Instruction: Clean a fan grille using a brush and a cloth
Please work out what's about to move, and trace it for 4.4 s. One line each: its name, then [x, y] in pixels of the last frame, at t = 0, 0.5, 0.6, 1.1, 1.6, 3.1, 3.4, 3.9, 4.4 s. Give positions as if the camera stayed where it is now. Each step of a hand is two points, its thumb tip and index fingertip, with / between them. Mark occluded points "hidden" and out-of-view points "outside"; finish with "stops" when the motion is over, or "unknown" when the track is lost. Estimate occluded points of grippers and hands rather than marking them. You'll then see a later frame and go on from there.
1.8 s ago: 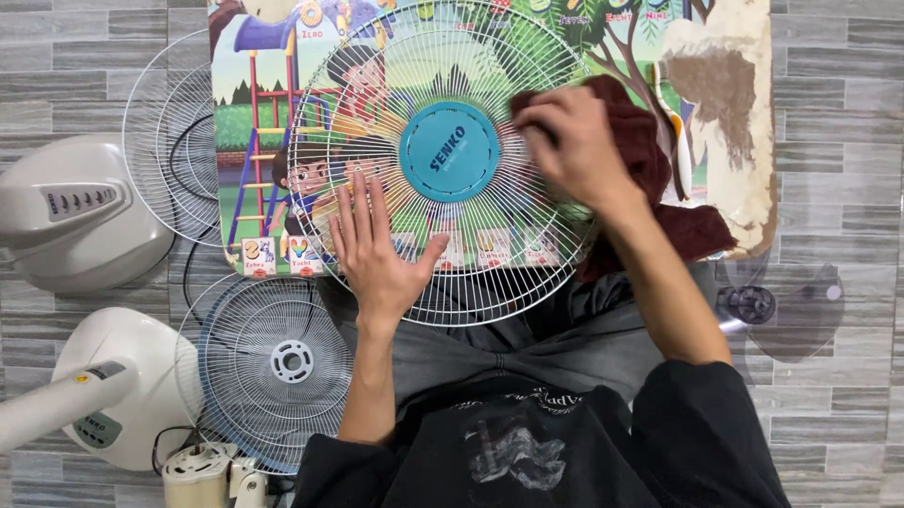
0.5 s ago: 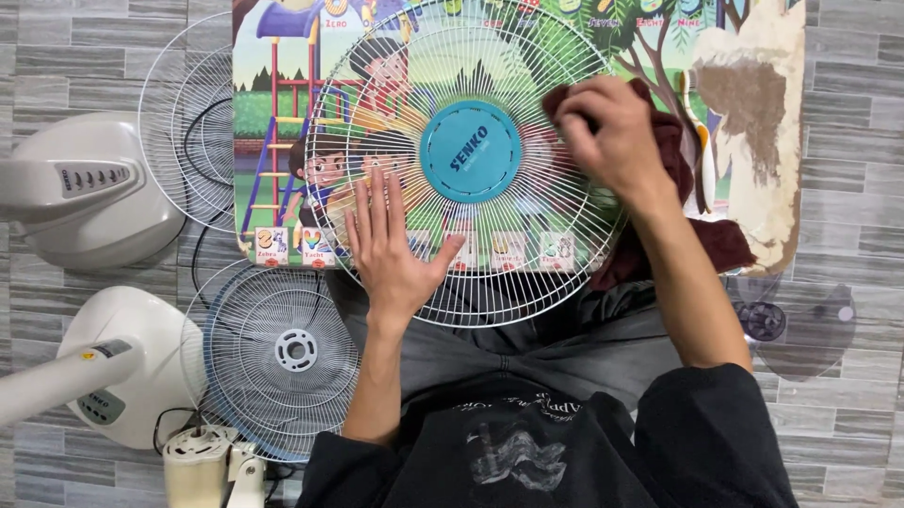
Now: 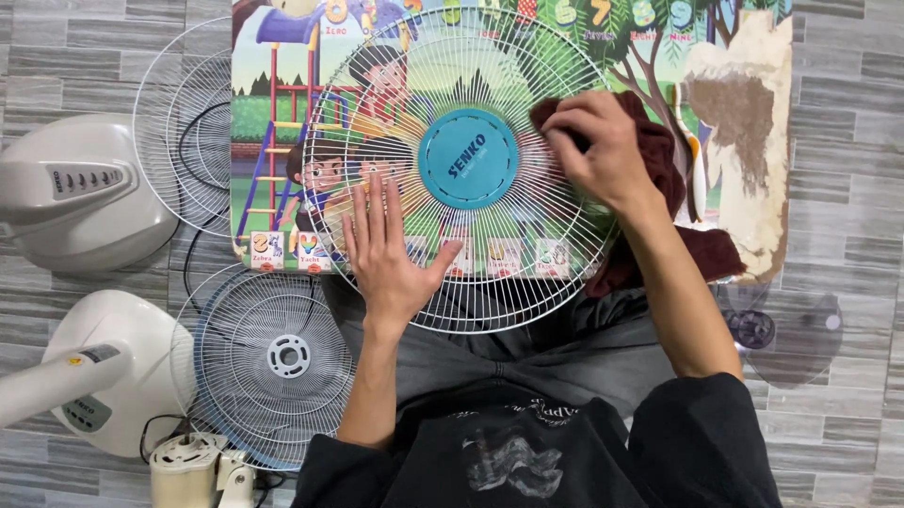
dark maroon cloth: [657, 172] [655, 171] [664, 176] [642, 222] [658, 164] [652, 165] [647, 165] [645, 188] [638, 174]
right hand: [548, 134]/[544, 130] [533, 145]/[522, 139] [552, 136]/[543, 128] [638, 110]/[639, 119] [556, 131]/[544, 119] [538, 143]/[533, 117] [521, 154]/[514, 131] [576, 103]/[572, 88] [550, 102]/[557, 91]

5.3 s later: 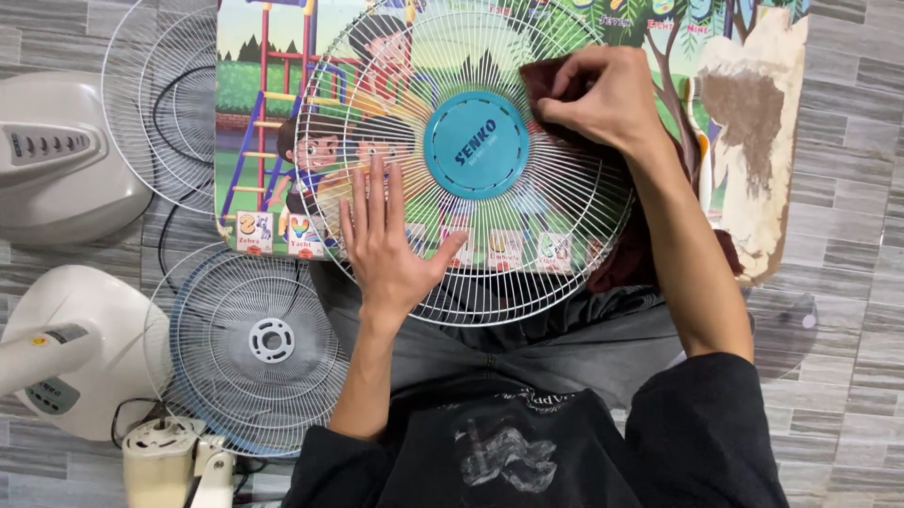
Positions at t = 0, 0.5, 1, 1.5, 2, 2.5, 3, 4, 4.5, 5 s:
dark maroon cloth: [629, 190] [641, 150] [659, 157] [634, 177] [643, 193] [670, 145] [659, 133] [649, 132] [645, 135] [650, 127]
right hand: [552, 102]/[560, 91] [514, 142]/[506, 119] [533, 106]/[532, 90] [541, 86]/[543, 71] [568, 82]/[570, 63] [540, 90]/[527, 47] [555, 86]/[548, 52] [508, 116]/[503, 94] [507, 79]/[519, 78] [518, 39]/[531, 48]

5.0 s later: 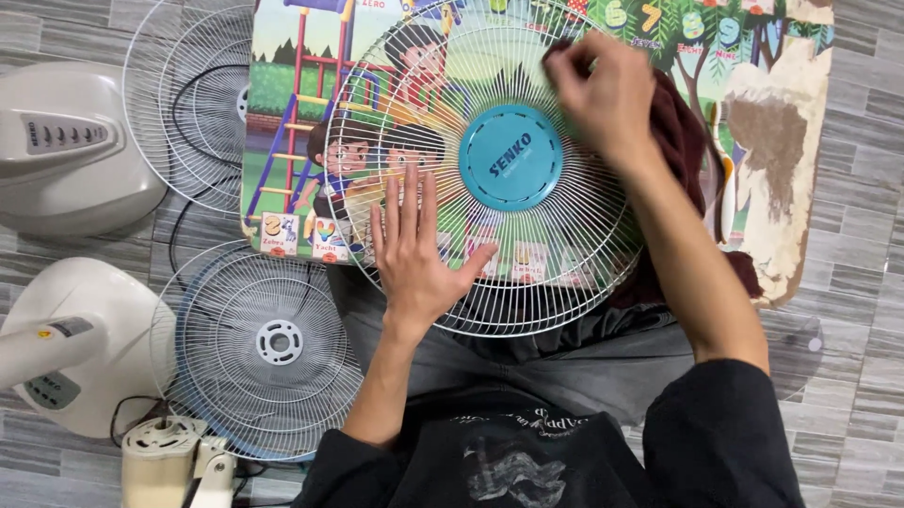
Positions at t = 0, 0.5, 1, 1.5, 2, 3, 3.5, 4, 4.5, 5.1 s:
dark maroon cloth: [678, 152] [665, 152] [671, 150] [668, 141] [662, 141] [656, 130] [657, 137] [649, 153] [647, 141] [653, 136]
right hand: [554, 61]/[566, 71] [536, 105]/[546, 107] [539, 78]/[546, 79] [534, 59]/[538, 61] [527, 52]/[534, 56] [524, 32]/[533, 38] [532, 60]/[539, 57] [509, 105]/[509, 96] [506, 98]/[518, 95] [506, 98]/[514, 90]

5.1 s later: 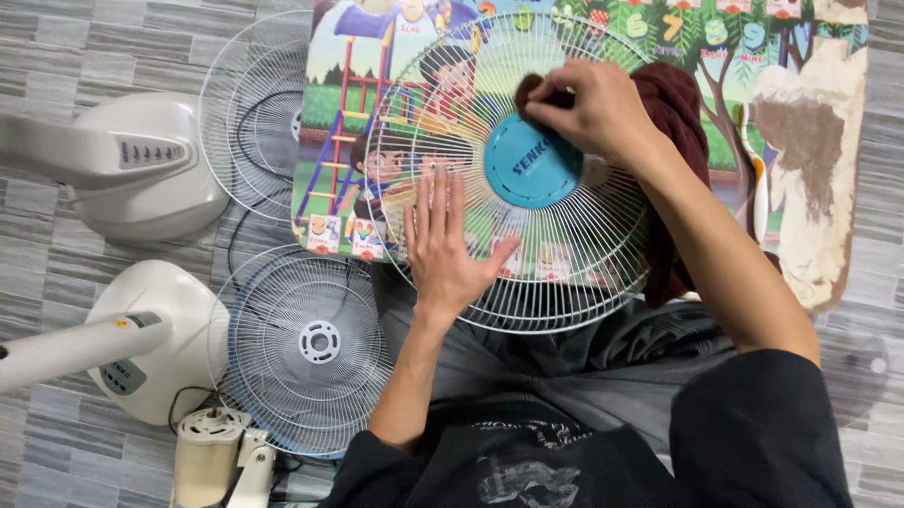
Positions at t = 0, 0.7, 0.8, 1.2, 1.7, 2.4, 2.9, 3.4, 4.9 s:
dark maroon cloth: [678, 138] [674, 133] [666, 136] [670, 136] [668, 140] [654, 130] [641, 123] [642, 119] [622, 128]
right hand: [533, 105]/[541, 97] [516, 110]/[527, 106] [500, 86]/[513, 84] [509, 100]/[519, 95] [478, 66]/[487, 59] [472, 76]/[478, 67] [444, 78]/[457, 71] [478, 105]/[489, 98] [431, 98]/[436, 87]

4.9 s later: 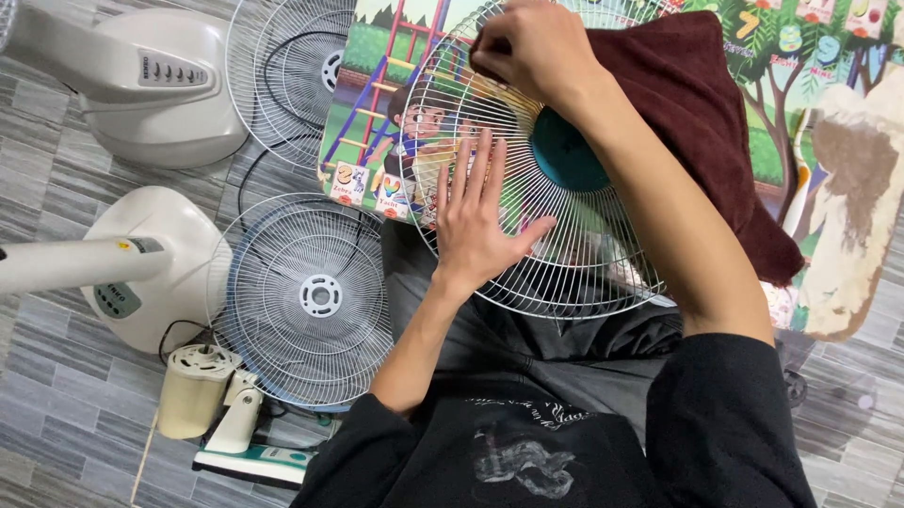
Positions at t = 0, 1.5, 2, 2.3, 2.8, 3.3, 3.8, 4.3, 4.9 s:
dark maroon cloth: [684, 120] [709, 148] [701, 127] [682, 118] [679, 120] [694, 115] [668, 119] [675, 113] [688, 132]
left hand: [555, 220]/[500, 142] [564, 224]/[509, 144] [558, 220]/[505, 142] [552, 218]/[494, 143] [503, 218]/[435, 160] [500, 217]/[433, 159] stops
right hand: [484, 58]/[492, 47] [662, 134]/[664, 136] [538, 80]/[549, 68] [484, 71]/[490, 57] [496, 87]/[495, 73] [541, 112]/[545, 101] [474, 97]/[470, 86] [517, 118]/[514, 106] [539, 124]/[535, 112]

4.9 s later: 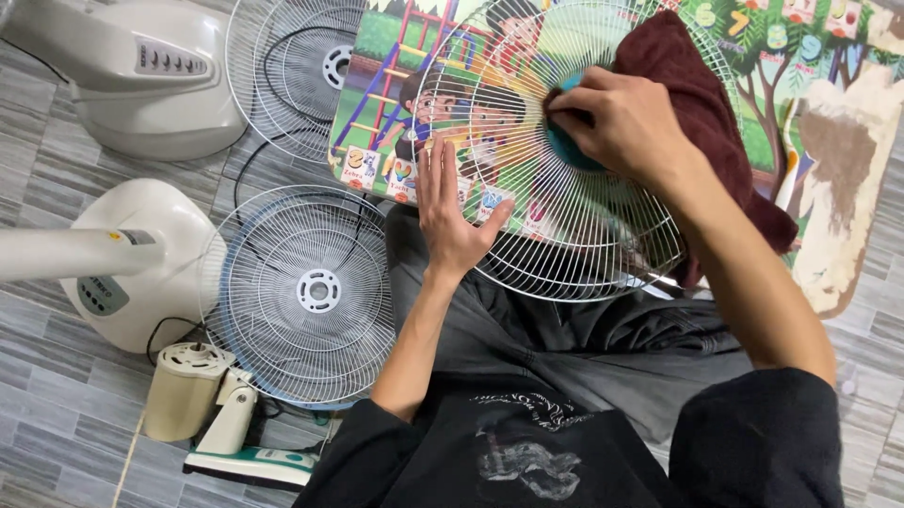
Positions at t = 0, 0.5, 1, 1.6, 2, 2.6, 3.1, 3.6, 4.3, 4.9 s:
dark maroon cloth: [698, 120] [687, 126] [689, 134] [682, 146] [683, 146] [664, 143] [676, 140] [686, 137] [664, 143] [665, 141]
right hand: [555, 114]/[552, 102] [543, 118]/[533, 104] [529, 126]/[520, 115] [497, 129]/[494, 122] [490, 133]/[488, 124] [481, 156]/[474, 146] [506, 159]/[499, 143] [549, 151]/[540, 140] [494, 176]/[488, 163] [515, 172]/[507, 167]

